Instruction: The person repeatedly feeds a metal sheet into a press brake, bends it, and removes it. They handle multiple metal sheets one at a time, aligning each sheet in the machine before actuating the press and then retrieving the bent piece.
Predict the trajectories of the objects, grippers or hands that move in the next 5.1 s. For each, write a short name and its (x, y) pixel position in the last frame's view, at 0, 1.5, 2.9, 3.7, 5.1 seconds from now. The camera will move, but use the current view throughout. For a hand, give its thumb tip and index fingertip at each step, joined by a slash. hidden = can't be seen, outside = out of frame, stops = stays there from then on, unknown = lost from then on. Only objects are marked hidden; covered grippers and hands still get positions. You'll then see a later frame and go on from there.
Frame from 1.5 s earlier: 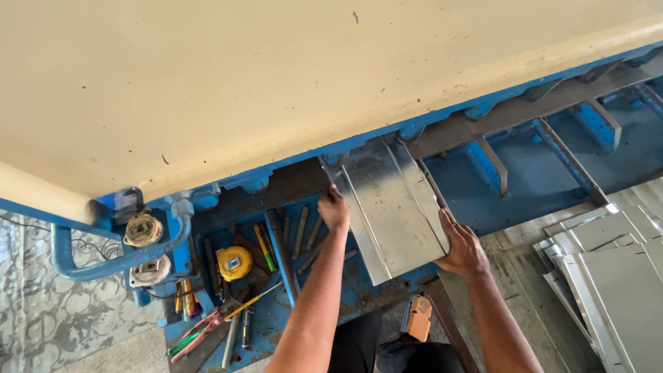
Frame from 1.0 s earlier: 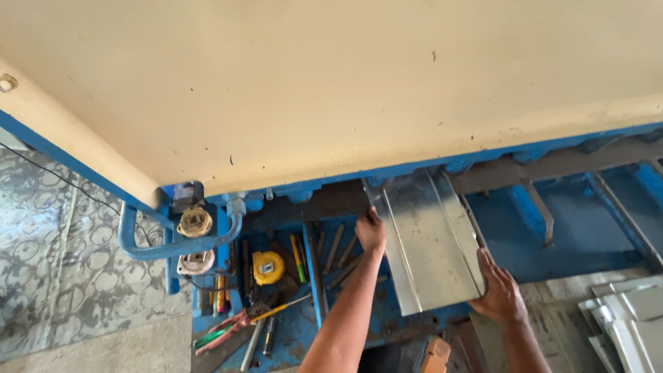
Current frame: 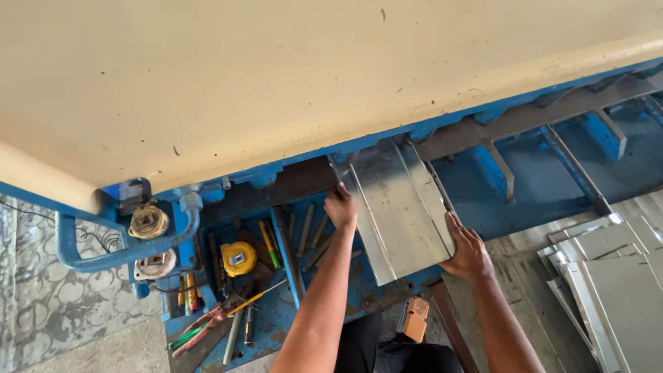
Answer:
short ribbed metal sheet: (397, 212) (399, 209) (392, 201) (382, 171) (380, 166)
left hand: (341, 183)/(342, 187) (341, 180)/(346, 183) (366, 232)/(357, 231) (344, 183)/(346, 189) (341, 177)/(345, 185)
right hand: (435, 254)/(451, 212) (436, 256)/(445, 213) (434, 246)/(443, 205) (414, 190)/(422, 160) (407, 183)/(421, 153)

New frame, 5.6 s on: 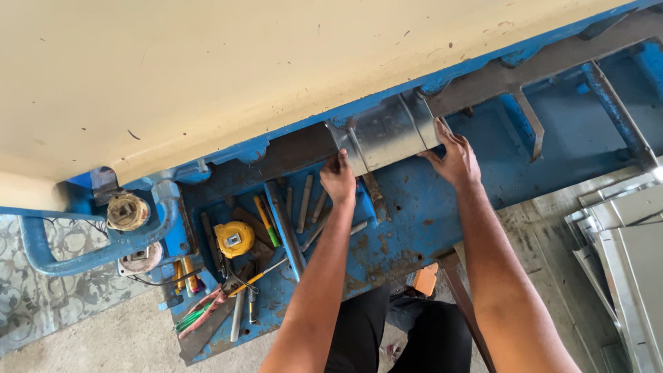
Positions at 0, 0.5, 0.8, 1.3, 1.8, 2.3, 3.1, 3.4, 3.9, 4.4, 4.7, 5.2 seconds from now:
left hand: (342, 148)/(348, 156) (344, 149)/(346, 157) (345, 147)/(349, 159) (347, 148)/(351, 158) (346, 145)/(351, 159) (343, 147)/(343, 156) (347, 158)/(340, 165) (351, 184)/(343, 191) (388, 217)/(378, 221) (508, 324)/(493, 313) (548, 362)/(532, 346) (542, 319)/(525, 312)
right hand: (419, 154)/(437, 117) (420, 156)/(438, 121) (421, 156)/(439, 119) (424, 154)/(437, 127) (423, 154)/(437, 127) (422, 154)/(436, 127) (410, 158)/(418, 151) (398, 164)/(399, 142) (454, 226)/(470, 241) (537, 355)/(544, 356) (502, 361)/(519, 357) (505, 352)/(526, 347)

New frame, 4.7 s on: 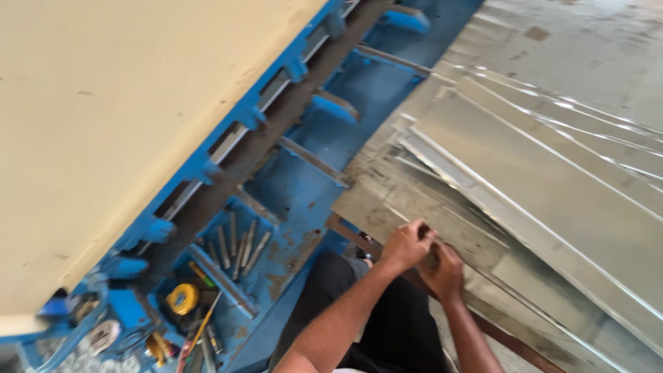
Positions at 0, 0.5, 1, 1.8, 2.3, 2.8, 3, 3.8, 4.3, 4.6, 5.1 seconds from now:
long ribbed metal sheet: (549, 197) (549, 197) (590, 242) (463, 331) (314, 296) (256, 266) (251, 246) (252, 236) (254, 236) stops
left hand: (436, 231)/(427, 229) (433, 206)/(428, 210) (476, 191)/(469, 193) (400, 262)/(398, 265) (308, 248)/(308, 255) (260, 219)/(266, 228) (255, 208)/(259, 218) (237, 190)/(246, 191) (238, 189)/(246, 189) (238, 188)/(242, 187) (241, 187)/(241, 185)
right hand: (421, 256)/(430, 244) (423, 248)/(433, 234) (465, 255)/(476, 251) (510, 341)/(535, 344) (437, 266)/(451, 244) (368, 212)/(365, 195) (362, 197)/(357, 181) (352, 180)/(345, 164) stops

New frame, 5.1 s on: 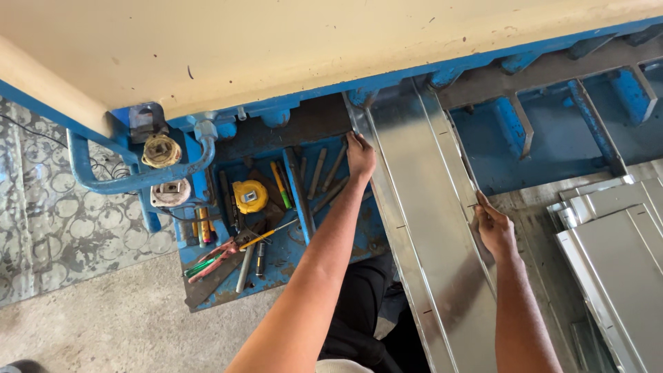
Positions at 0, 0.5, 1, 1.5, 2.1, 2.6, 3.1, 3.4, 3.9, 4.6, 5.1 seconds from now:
left hand: (360, 135)/(358, 132) (360, 136)/(356, 130) (359, 134)/(355, 130) (359, 135)/(356, 131) (356, 134)/(354, 135) (356, 135)/(354, 140) (356, 135)/(354, 137) (359, 135)/(358, 137) (391, 240)/(373, 227) (383, 200)/(376, 198) (372, 159)/(359, 166)
right hand: (477, 208)/(480, 194) (478, 208)/(482, 194) (476, 207)/(480, 192) (478, 210)/(488, 193) (472, 198)/(454, 153) (481, 202)/(454, 151) (473, 205)/(469, 153) (482, 239)/(505, 223) (501, 269)/(506, 256) (463, 213)/(484, 188) (459, 194)/(491, 175)

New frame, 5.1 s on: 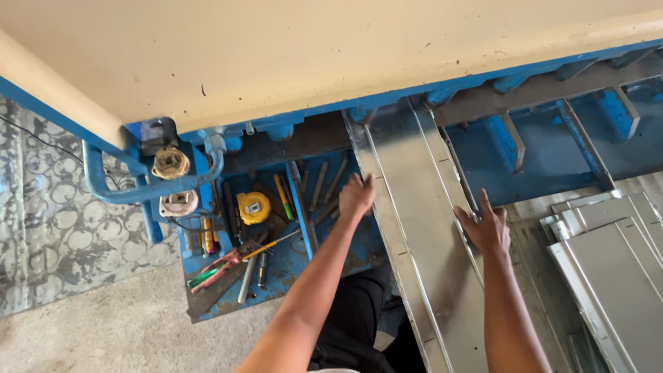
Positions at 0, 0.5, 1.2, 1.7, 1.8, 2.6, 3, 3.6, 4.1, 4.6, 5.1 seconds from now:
left hand: (371, 175)/(359, 181) (352, 140)/(353, 150) stops
right hand: (457, 209)/(486, 191) (469, 232)/(490, 216) (467, 222)/(476, 205) (468, 225)/(476, 209) (469, 225)/(477, 210) (468, 224)/(476, 211) (468, 223)/(476, 209) (467, 223)/(476, 210) (469, 226)/(478, 212) (470, 225)/(479, 210) (447, 184)/(455, 160)

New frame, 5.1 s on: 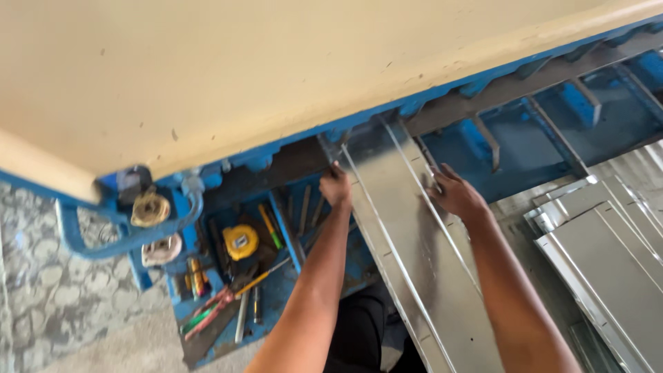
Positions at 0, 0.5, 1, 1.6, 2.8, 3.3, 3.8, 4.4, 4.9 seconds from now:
left hand: (335, 162)/(336, 166) (336, 162)/(337, 168) (333, 162)/(335, 169) (332, 160)/(336, 169) (371, 215)/(370, 219) (360, 201)/(362, 209) (341, 174)/(344, 179) (333, 166)/(335, 170) (333, 166)/(336, 172)
right hand: (430, 191)/(434, 167) (417, 184)/(422, 165) (416, 183)/(421, 159) (416, 180)/(422, 157) (456, 211)/(462, 194) (434, 197)/(445, 181) (435, 199)/(443, 179) (428, 201)/(438, 176) (462, 242)/(477, 221)

